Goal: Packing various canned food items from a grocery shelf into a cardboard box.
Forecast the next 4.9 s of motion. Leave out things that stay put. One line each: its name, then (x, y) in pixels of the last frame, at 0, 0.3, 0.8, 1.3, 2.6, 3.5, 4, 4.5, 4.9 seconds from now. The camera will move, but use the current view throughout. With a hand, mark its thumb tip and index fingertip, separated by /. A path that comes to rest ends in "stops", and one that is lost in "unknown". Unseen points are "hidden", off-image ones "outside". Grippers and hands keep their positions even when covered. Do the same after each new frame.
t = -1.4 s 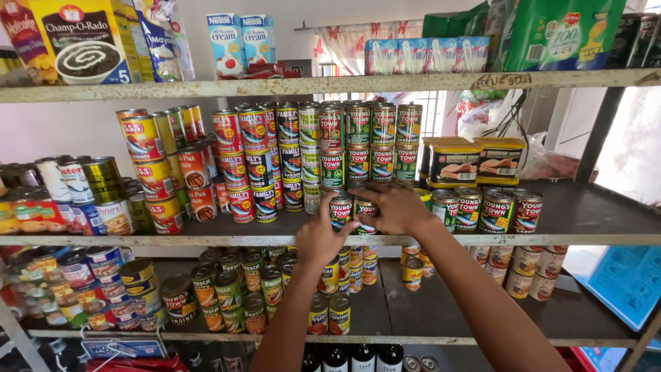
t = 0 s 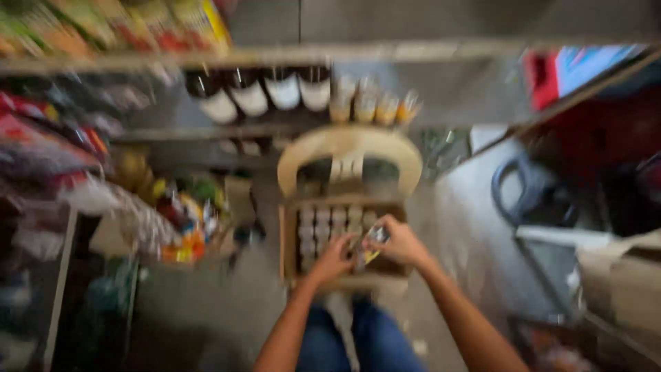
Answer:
green Young's Town sardine can: (376, 239) (397, 253) (384, 240) (372, 237) hidden (371, 257) stops
green Young's Town sardine can: hidden hidden hidden hidden outside (344, 227) (393, 249) (375, 241) (366, 231)
left hand: (360, 265)/(355, 235) (346, 275)/(346, 263) (362, 258)/(358, 248) (357, 251)/(351, 241) outside (361, 238)/(325, 167) (362, 274)/(359, 255) (362, 270)/(361, 256) (360, 257)/(360, 238)
right hand: (367, 242)/(378, 227) (388, 255)/(395, 243) (373, 240)/(379, 233) (378, 238)/(376, 225) outside (350, 225)/(357, 183) (394, 255)/(396, 235) (372, 240)/(379, 228) (370, 229)/(371, 222)

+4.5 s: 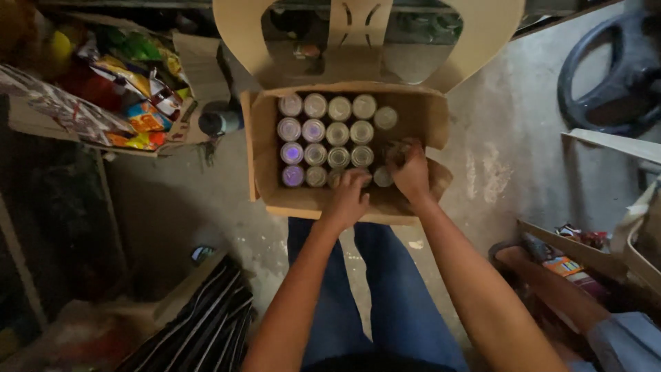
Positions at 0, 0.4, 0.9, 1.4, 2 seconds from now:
green Young's Town sardine can: (383, 177) (383, 177) (383, 177) (379, 170) (382, 151)
green Young's Town sardine can: (397, 154) (382, 139) (383, 132) stops
left hand: (368, 196)/(368, 176) (367, 178)/(372, 149) (369, 185)/(370, 148) (361, 183)/(368, 145) (360, 180)/(367, 149)
right hand: (389, 156)/(402, 138) (386, 140)/(388, 131) (393, 125)/(392, 126) (376, 178)/(386, 167) (373, 159)/(394, 137)

